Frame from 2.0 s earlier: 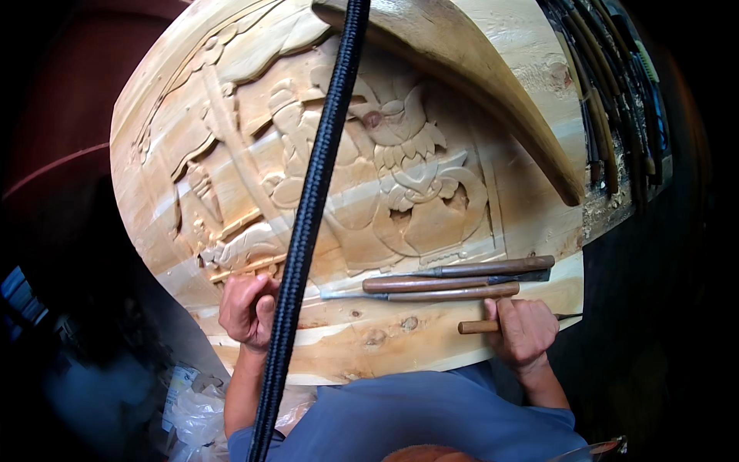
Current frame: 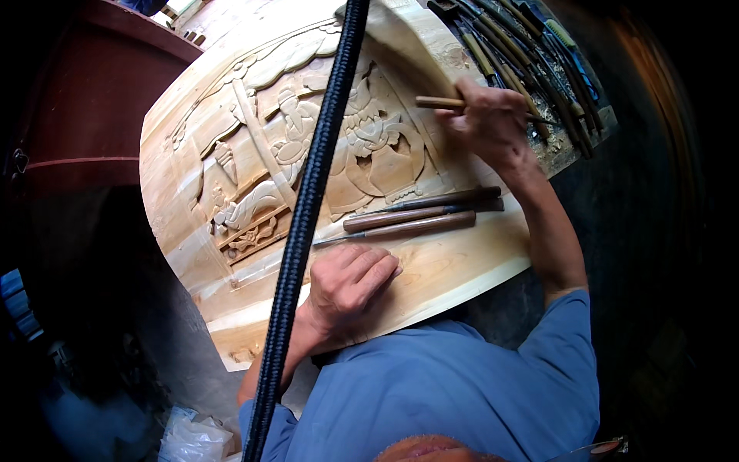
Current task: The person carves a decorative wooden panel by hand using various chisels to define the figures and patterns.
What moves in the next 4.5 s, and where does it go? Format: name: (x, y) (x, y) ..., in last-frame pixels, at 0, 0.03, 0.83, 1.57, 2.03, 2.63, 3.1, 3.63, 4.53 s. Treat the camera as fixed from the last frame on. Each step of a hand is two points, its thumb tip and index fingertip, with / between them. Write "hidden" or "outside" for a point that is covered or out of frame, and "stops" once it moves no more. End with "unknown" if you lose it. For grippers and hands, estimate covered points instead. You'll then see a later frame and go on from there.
wooden club mallet: (421, 60) (432, 48) (528, 81) (506, 91) (501, 92) (500, 90) (502, 85) (499, 88) (505, 98)
narrow gouge with light wooden handle: (479, 109) (494, 105) (551, 149) (538, 156) (536, 157) (534, 154) (536, 144) (548, 140) (521, 167)
left hand: (395, 268)/(393, 261) (396, 269)/(394, 262) (401, 248)/(397, 226) (398, 249)/(396, 232) (397, 245)/(396, 228) (398, 243)/(395, 228) (401, 239)/(396, 221) (401, 235)/(397, 217) (407, 244)/(399, 217)
right hand: (439, 105)/(463, 101) (453, 103)/(476, 100) (531, 139)/(543, 133) (517, 146)/(531, 135) (514, 149)/(530, 138) (515, 146)/(530, 138) (516, 135)/(532, 140) (536, 119)/(544, 123) (504, 145)/(511, 146)

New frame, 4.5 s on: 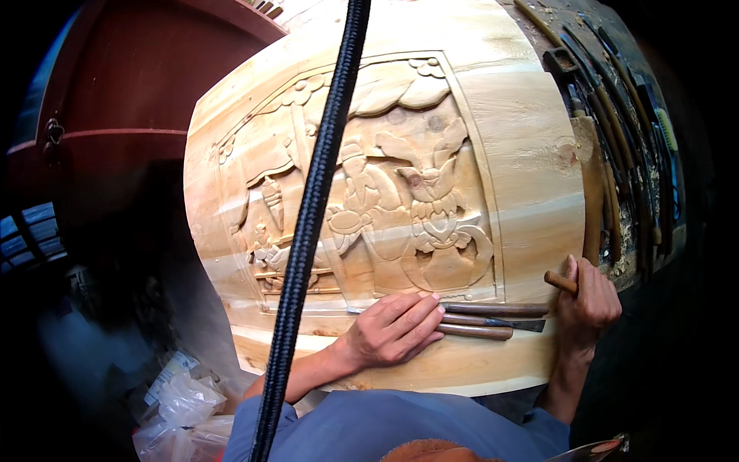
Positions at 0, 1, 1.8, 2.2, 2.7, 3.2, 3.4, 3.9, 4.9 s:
narrow gouge with light wooden handle: (577, 289) (595, 268) (604, 267) (606, 271) (596, 263) (507, 359) (462, 378) (441, 365) hidden
long flat chisel with brown handle: (446, 328) (446, 328) (446, 328) (446, 328) (446, 328) (446, 328) (446, 328) (446, 328) (392, 295)
left hand: (440, 329)/(440, 308) (403, 374)/(409, 363) (401, 376)/(406, 362) (402, 376)/(407, 363) (401, 372)/(407, 360) (386, 372)/(391, 366) (367, 364)/(376, 354) (388, 330)/(400, 313) (353, 302)/(355, 285)
right hand: (572, 258)/(578, 262) (589, 240)/(590, 251) (598, 244)/(597, 256) (601, 249)/(602, 256) (591, 241)/(592, 255) (459, 339)/(490, 336) (405, 376)/(441, 360) (393, 368)/(409, 353) (434, 333)/(429, 321)

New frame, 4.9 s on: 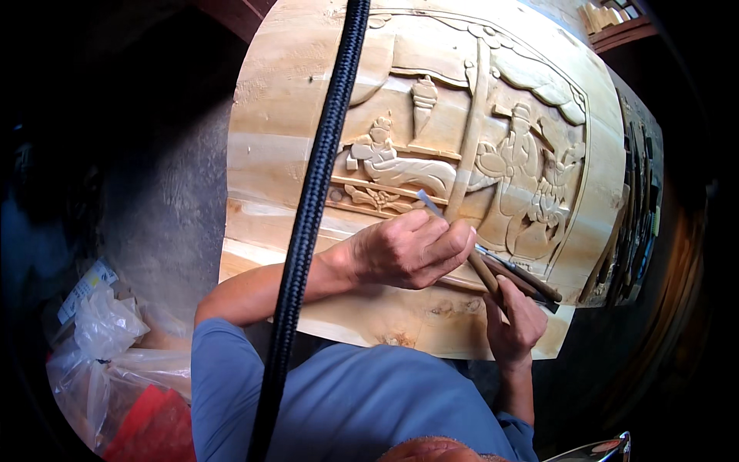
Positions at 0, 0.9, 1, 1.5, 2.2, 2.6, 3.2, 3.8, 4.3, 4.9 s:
long flat chisel with brown handle: (468, 251) (463, 207) (463, 206) (464, 205) (465, 203) (463, 201) (463, 197) (491, 247) (594, 254) (663, 210)
left hand: (444, 246)/(470, 228) (494, 235)/(457, 209) (494, 234)/(457, 209) (498, 240)/(455, 206) (498, 231)/(459, 202) (497, 218)/(460, 200) (495, 222)/(462, 197) (445, 201)/(457, 186) (425, 173)/(418, 139) (426, 141)/(425, 89)
right hand: (491, 295)/(501, 282) (493, 270)/(493, 238) (493, 270)/(494, 238) (498, 267)/(497, 236) (497, 259)/(498, 230) (491, 254)/(494, 231) (488, 260)/(489, 237) (527, 331)/(521, 272) (625, 286)/(610, 260) (666, 200)/(662, 199)

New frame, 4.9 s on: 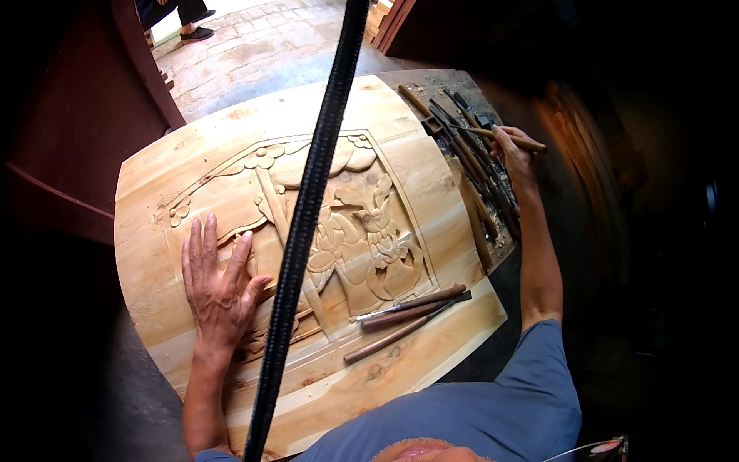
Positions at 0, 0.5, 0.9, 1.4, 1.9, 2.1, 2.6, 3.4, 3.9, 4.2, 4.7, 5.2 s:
long flat chisel with brown handle: (499, 136) (481, 120) (487, 119) (404, 160) (252, 190) (238, 190) (231, 194) (241, 192) (160, 169) (185, 135) (130, 274) (164, 296)
left hand: (266, 275)/(241, 236) (256, 282)/(232, 252) (259, 274)/(230, 248) (242, 294)/(219, 306) (315, 323)/(282, 268) (317, 324)/(284, 265) (317, 316)/(288, 264) (295, 314)/(284, 304) (222, 238)/(209, 235) (225, 247)/(217, 253) (150, 327)/(163, 254) (174, 331)/(186, 265)
right hand: (494, 127)/(492, 128) (474, 115)/(472, 118) (481, 112)/(478, 109) (478, 91)/(399, 114) (266, 92)/(255, 185) (230, 103)/(242, 183) (209, 118)/(233, 184) (244, 75)/(235, 175) (138, 102)/(121, 136) (160, 35)/(138, 86) (105, 285)/(104, 262) (126, 334)/(140, 309)

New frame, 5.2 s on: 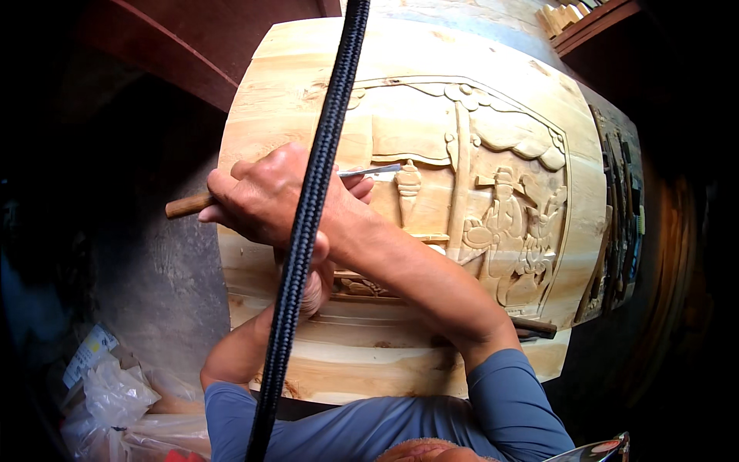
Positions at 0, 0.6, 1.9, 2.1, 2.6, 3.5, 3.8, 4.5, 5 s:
narrow gouge with light wooden handle: (443, 341) (443, 341) (443, 341) (443, 341) (443, 341) (443, 341) (457, 342) (480, 345) (483, 350)
long flat chisel with brown handle: (283, 188) (285, 184) (341, 175) (584, 93) (546, 264) (436, 301) (419, 335) (368, 329) (380, 324)
left hand: (303, 250)/(326, 165) (310, 246)/(335, 166) (319, 298)/(358, 207) (375, 297)/(379, 256) (428, 317)/(426, 299) (466, 341)/(435, 300) (422, 347)/(398, 335) (364, 336)/(348, 318) (358, 331)/(354, 315)
right hand: (209, 213)/(241, 191) (214, 208)/(255, 191) (258, 180)/(279, 169) (561, 79)/(547, 74) (607, 257)/(559, 244) (477, 367)/(479, 330) (508, 342)/(512, 330) (486, 349)/(485, 339) (479, 363)/(477, 347)

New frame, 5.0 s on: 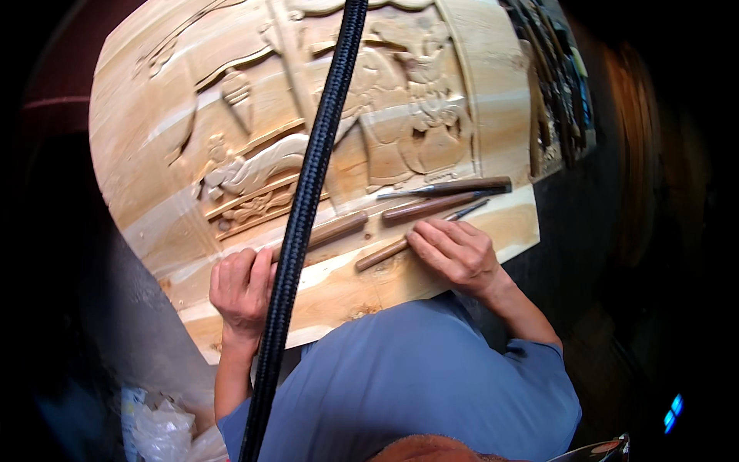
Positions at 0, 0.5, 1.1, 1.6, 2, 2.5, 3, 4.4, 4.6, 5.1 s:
narrow gouge with light wooden handle: (421, 234) (427, 236) (597, 145) (563, 9) (569, 5) outside (319, 26) (298, 3) (304, 3) (305, 10)
long flat chisel with brown handle: (294, 246) (291, 250) (307, 253) (308, 258) (297, 263) stops
left hand: (281, 262)/(265, 248) (286, 264)/(272, 255) (304, 269)/(287, 260) (316, 254)/(299, 238) (372, 163)/(372, 139) (403, 76)/(418, 19) (375, 47)/outside (344, 7)/(318, 2) (346, 7)/(321, 4) (346, 7)/(321, 12)
right hand: (429, 250)/(417, 234) (422, 251)/(414, 234) (573, 130)/(583, 120) (566, 8)/(572, 9) (558, 2)/(564, 1) (476, 3)/outside (404, 11)/outside outside outside outside

